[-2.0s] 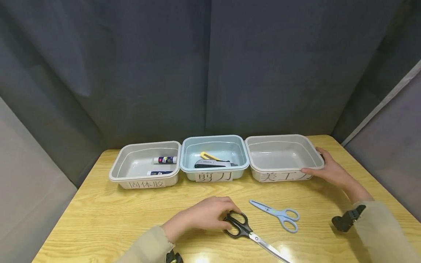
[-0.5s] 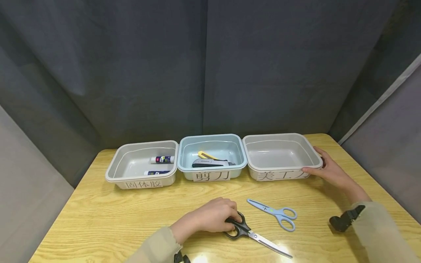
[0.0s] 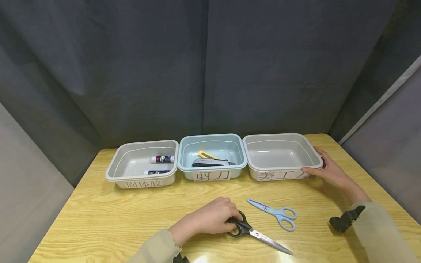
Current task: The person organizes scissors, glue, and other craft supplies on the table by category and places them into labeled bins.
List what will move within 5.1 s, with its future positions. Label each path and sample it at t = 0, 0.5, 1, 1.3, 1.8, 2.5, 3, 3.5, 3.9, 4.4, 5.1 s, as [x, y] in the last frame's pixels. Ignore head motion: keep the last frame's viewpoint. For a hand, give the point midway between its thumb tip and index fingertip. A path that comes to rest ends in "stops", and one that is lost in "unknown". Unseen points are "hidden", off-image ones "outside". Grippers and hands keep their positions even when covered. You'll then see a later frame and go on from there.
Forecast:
black-handled scissors: [255, 233] [255, 229] [255, 227] [255, 227] [254, 223] [251, 222] [251, 224] [252, 221] [249, 209] [251, 195] [253, 177]
left hand: [244, 222] [244, 220] [246, 218] [246, 218] [247, 216] [245, 217] [247, 228] [246, 217] [245, 207] [246, 194] [250, 178]

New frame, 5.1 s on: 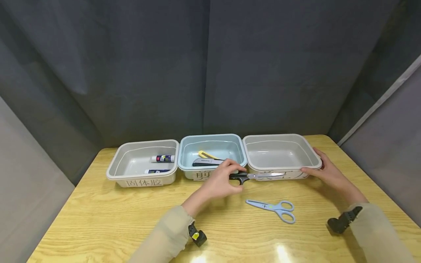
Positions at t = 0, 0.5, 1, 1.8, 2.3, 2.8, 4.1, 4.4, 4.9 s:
black-handled scissors: [253, 176] [256, 168] [260, 160] [270, 155] [274, 156] [276, 157] [273, 165] stops
left hand: [250, 177] [254, 170] [258, 162] [269, 158] [272, 158] [276, 158] [276, 156] [278, 158] [280, 164]

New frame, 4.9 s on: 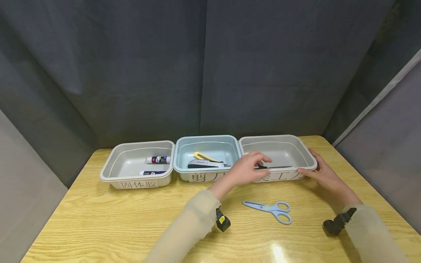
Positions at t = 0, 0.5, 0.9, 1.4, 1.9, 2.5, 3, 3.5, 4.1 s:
light blue scissors: [269, 209] [269, 209] [269, 209] [269, 209] [269, 209] [270, 206] [270, 202] [269, 200] [273, 194]
left hand: [276, 167] [277, 183] [274, 190] [272, 199] [271, 206] [269, 202] [270, 198] [270, 197] [272, 190]

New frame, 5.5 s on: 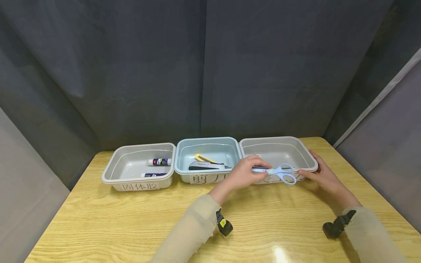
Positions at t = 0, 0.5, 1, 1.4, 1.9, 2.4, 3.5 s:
light blue scissors: [274, 171] [270, 166] [270, 159] [269, 159] [268, 163] [269, 165] [272, 165]
left hand: [274, 170] [272, 165] [272, 158] [271, 158] [273, 161] [273, 163] [263, 164]

